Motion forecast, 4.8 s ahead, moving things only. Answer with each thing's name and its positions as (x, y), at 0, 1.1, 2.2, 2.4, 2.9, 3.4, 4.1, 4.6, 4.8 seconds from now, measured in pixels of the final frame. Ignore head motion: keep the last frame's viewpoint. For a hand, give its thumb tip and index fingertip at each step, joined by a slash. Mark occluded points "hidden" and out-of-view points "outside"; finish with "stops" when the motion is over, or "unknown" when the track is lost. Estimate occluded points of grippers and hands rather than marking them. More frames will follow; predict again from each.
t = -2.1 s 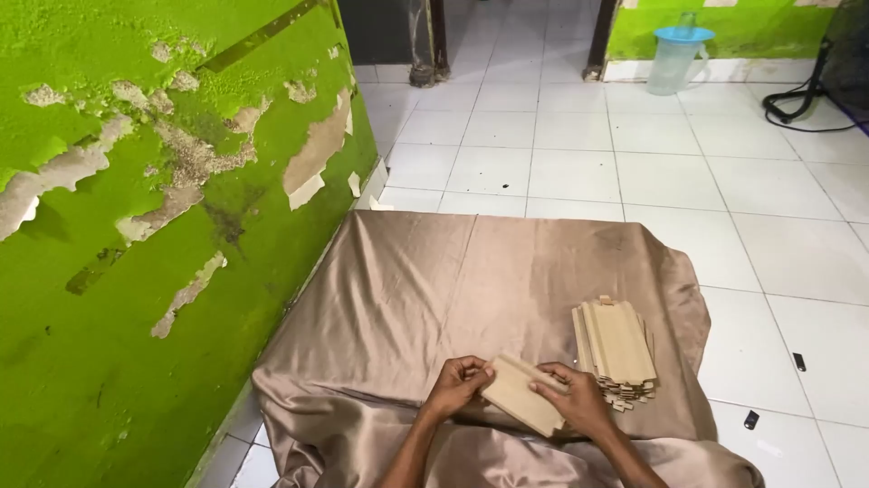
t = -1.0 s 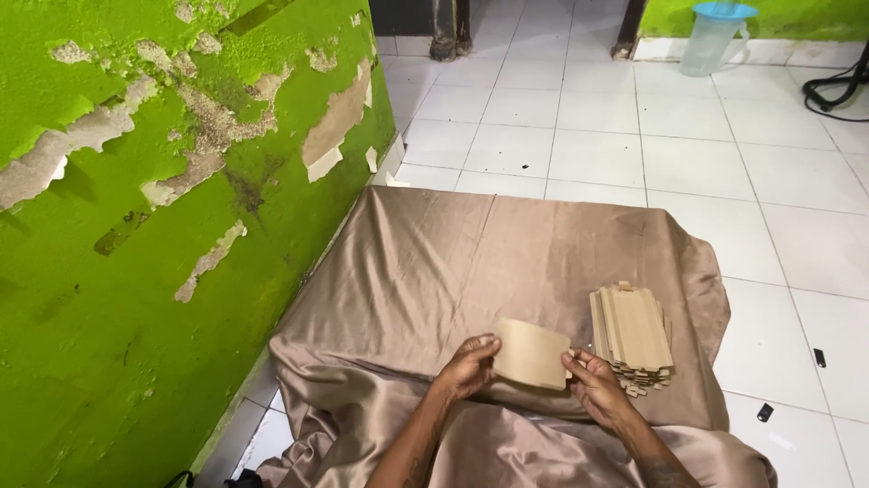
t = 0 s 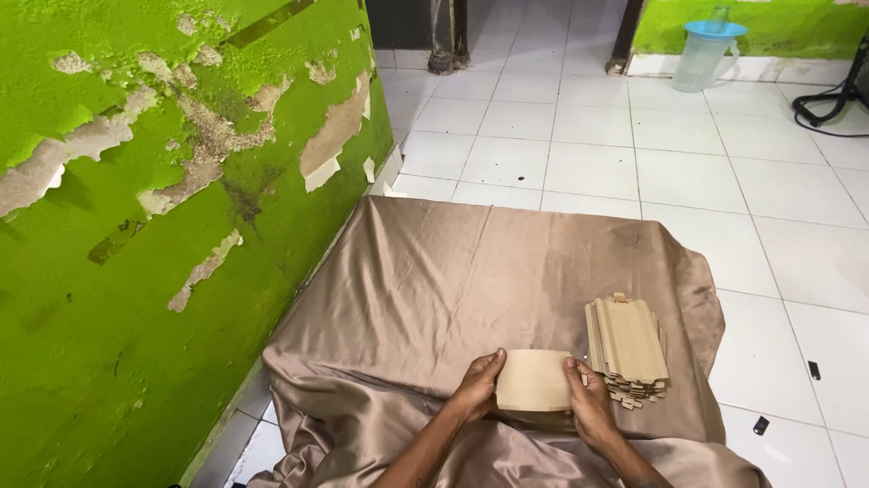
flat tan cardboard box blank: (534, 380) (523, 365) (521, 359) stops
left hand: (503, 349)/(522, 364) (483, 337)/(478, 354) (502, 368)/(508, 362) (511, 371)/(505, 377) (535, 397)/(509, 365) (511, 372)/(513, 364) (508, 366)/(510, 366) (500, 361)/(500, 360) (498, 363)/(500, 361)
right hand: (569, 360)/(559, 358) (569, 362)/(575, 343) (554, 385)/(539, 370) (546, 387)/(537, 376) (536, 397)/(532, 372) (546, 390)/(536, 370) (547, 391)/(536, 368) (552, 384)/(543, 369) (549, 383)/(543, 373)

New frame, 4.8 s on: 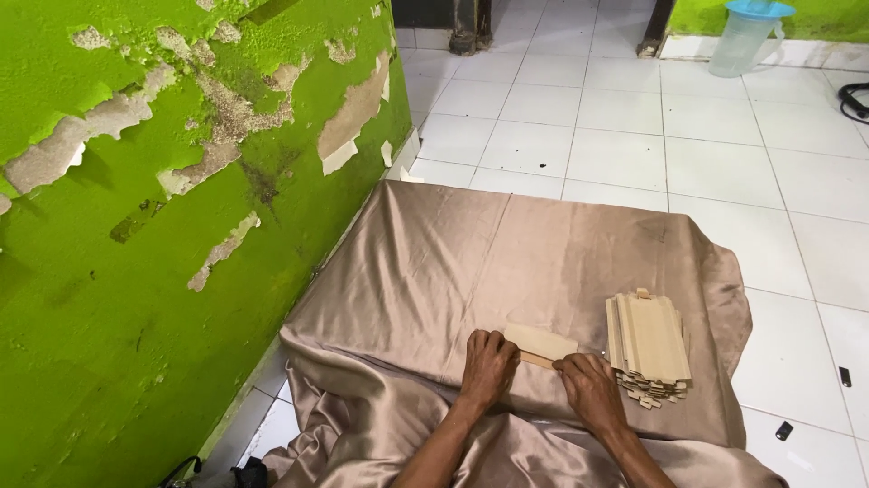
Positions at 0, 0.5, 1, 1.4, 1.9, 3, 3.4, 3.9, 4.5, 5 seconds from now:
flat tan cardboard box blank: (539, 347) (536, 354) (534, 353) (533, 357) (533, 354) (531, 368) stops
left hand: (510, 354)/(512, 352) (529, 376)/(522, 355) (514, 357)/(511, 357) (509, 356)/(509, 361) (505, 360)/(506, 357) (520, 365)/(518, 365) (513, 366)/(518, 351) (514, 359)/(510, 369) (504, 362)/(517, 359) (513, 363)/(515, 359)

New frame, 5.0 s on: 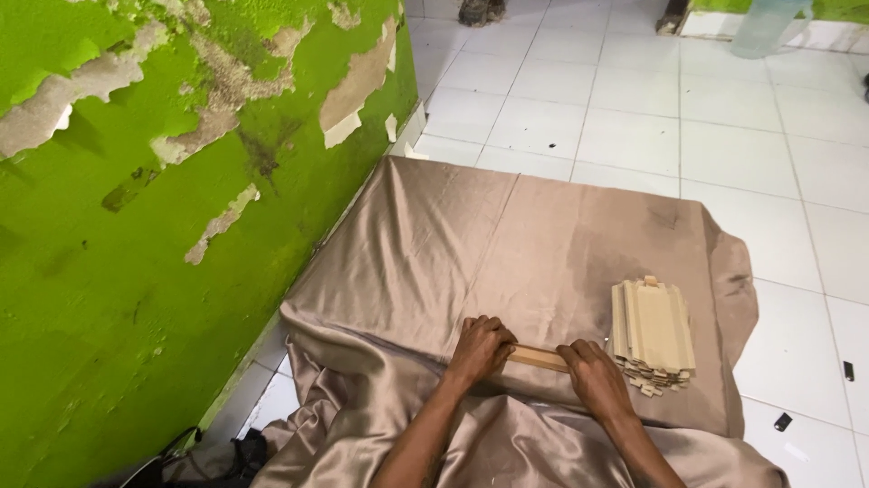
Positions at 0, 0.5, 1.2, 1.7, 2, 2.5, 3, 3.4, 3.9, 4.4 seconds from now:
left hand: (514, 347)/(515, 343) (514, 341)/(519, 339) (505, 347)/(512, 338) (508, 347)/(507, 344) (513, 353)/(514, 348) (511, 341)/(516, 339) (522, 347)/(519, 344) (513, 347)/(518, 341) (513, 347)/(527, 341) (514, 360)/(542, 340)
right hand: (577, 366)/(561, 350) (570, 362)/(557, 350) (572, 364)/(553, 343) (562, 362)/(555, 353) (562, 360)/(554, 357) (569, 362)/(557, 356) (572, 362)/(556, 348) (563, 357)/(554, 341) (534, 380)/(531, 347) (536, 378)/(534, 353)

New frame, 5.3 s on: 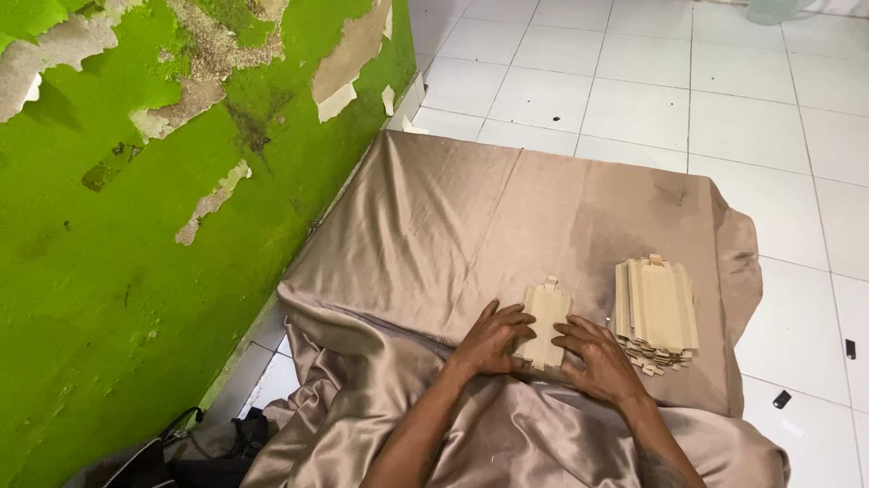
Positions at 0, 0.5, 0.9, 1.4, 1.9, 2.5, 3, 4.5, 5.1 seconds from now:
left hand: (521, 365)/(533, 336) (530, 357)/(535, 338) (530, 361)/(536, 309) (533, 362)/(532, 312) (533, 362)/(542, 309) (539, 369)/(542, 298) (533, 365)/(544, 304) (544, 344)/(520, 296) (515, 334)/(515, 315)
right hand: (563, 365)/(551, 342) (547, 362)/(554, 347) (549, 361)/(548, 334) (548, 362)/(561, 286) (549, 364)/(557, 295) (550, 366)/(562, 289) (549, 370)/(558, 298) (556, 338)/(546, 320) (553, 346)/(549, 326)

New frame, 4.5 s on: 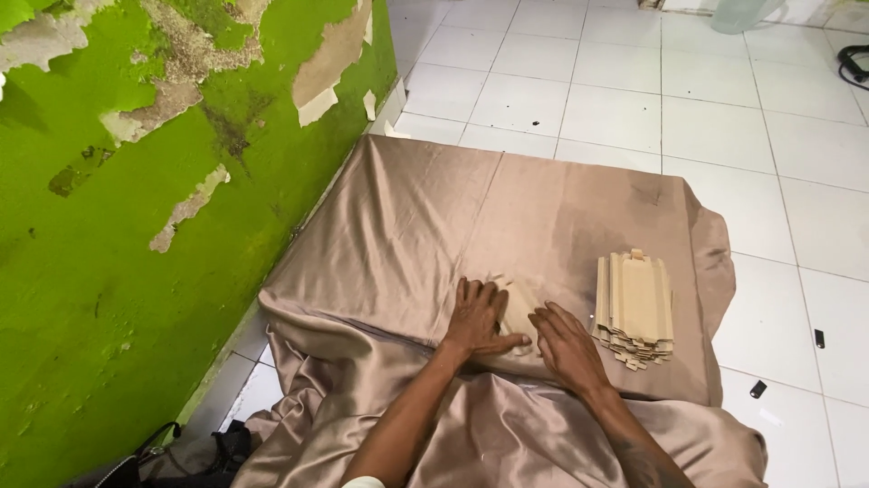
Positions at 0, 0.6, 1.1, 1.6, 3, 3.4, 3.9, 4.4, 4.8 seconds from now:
left hand: (529, 343)/(505, 297) (500, 335)/(500, 316) (501, 329)/(494, 325) (500, 326)/(493, 323) (500, 323)/(498, 320) (496, 318)/(497, 315) (497, 316)/(495, 313) (504, 322)/(501, 317) (506, 320)/(503, 316)
right hand: (541, 337)/(530, 320) (538, 344)/(534, 325) (550, 333)/(544, 330) (552, 336)/(545, 330) (549, 336)/(540, 328) (551, 332)/(547, 329) (553, 336)/(543, 329) stops

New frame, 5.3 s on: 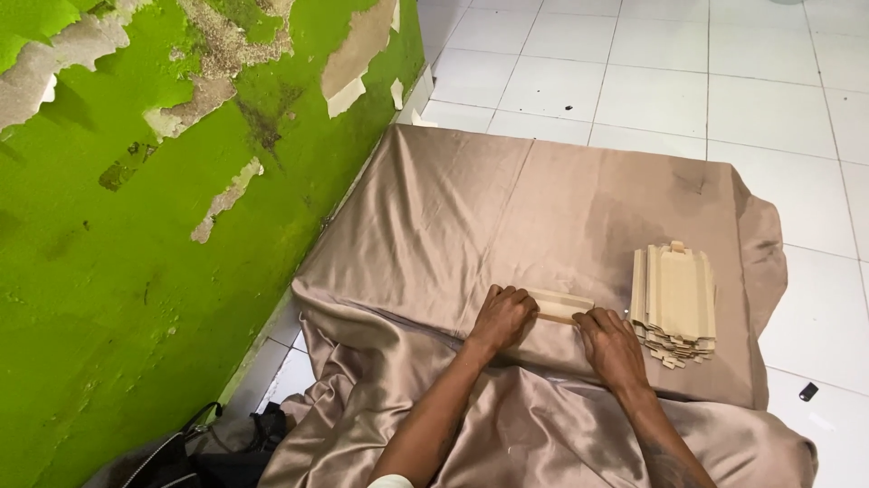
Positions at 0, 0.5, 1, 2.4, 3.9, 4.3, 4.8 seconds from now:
left hand: (536, 317)/(533, 312) (539, 318)/(534, 316) (533, 317)/(532, 315) (529, 311)/(526, 309) (538, 351)/(539, 318) (532, 347)/(540, 316) (539, 346)/(543, 316)
right hand: (584, 328)/(576, 324) (583, 331)/(571, 326) (578, 331)/(567, 323) (556, 338)/(554, 324) (572, 368)/(558, 331) (556, 364)/(553, 337) (556, 348)/(554, 340)

